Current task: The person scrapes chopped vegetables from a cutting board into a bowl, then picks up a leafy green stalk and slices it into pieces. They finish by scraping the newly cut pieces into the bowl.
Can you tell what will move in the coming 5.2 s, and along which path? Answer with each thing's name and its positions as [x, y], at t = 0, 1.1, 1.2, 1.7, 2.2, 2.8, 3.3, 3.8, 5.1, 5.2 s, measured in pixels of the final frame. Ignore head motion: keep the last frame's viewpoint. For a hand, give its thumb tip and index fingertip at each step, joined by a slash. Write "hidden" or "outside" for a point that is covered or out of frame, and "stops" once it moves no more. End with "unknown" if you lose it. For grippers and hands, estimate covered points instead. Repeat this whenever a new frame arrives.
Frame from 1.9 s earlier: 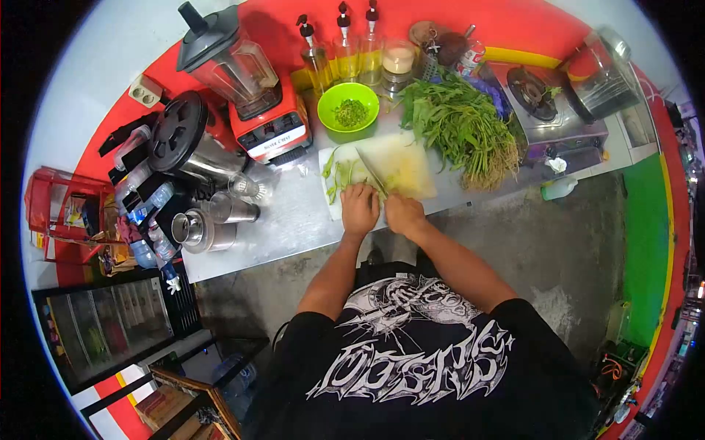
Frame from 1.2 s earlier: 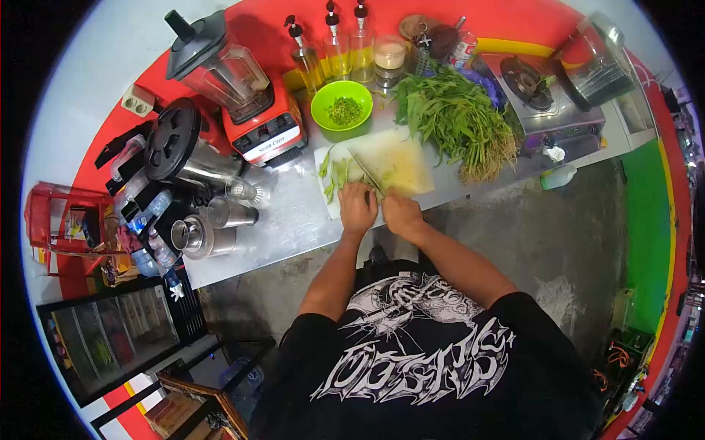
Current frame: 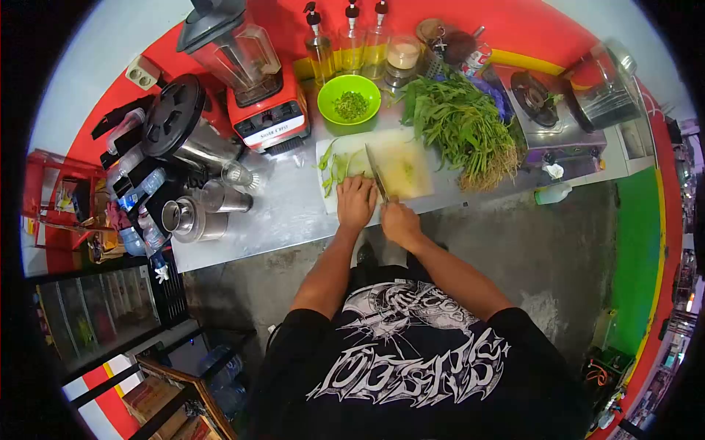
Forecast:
kitchen knife: [377, 175] [405, 177] [401, 178] [414, 179] [390, 178] [387, 177] [382, 173] [378, 169] [375, 173] [372, 173]
green stalk being sliced: [362, 177] [334, 186] [338, 186] [364, 184] stops
left hand: [375, 186]/[372, 181] [335, 186]/[331, 179] [344, 190]/[340, 183] [368, 194]/[366, 191] stops
right hand: [382, 204]/[393, 204] [413, 205]/[420, 198] [414, 207]/[420, 200] [421, 206]/[428, 210] [399, 208]/[407, 206] [398, 213]/[403, 208] [391, 205]/[399, 204] [391, 202]/[399, 197] [388, 208]/[394, 201] [389, 208]/[394, 202]

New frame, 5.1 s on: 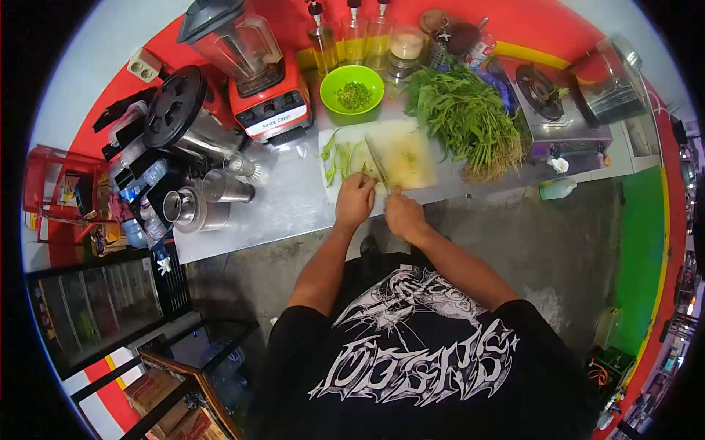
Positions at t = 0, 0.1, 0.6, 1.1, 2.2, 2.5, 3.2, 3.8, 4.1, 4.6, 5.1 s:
kitchen knife: [378, 163] [375, 163] [374, 162] [406, 153] [386, 159] [383, 156] [381, 159] [380, 163] [378, 161] stops
right hand: [391, 199]/[397, 191] [391, 199]/[397, 192] [385, 193]/[394, 187] [413, 185]/[422, 182] [400, 191]/[402, 185] [397, 194]/[400, 187] [397, 200]/[401, 183] [398, 200]/[400, 189] [395, 204]/[398, 189] [397, 202]/[399, 191] [395, 204]/[397, 184]

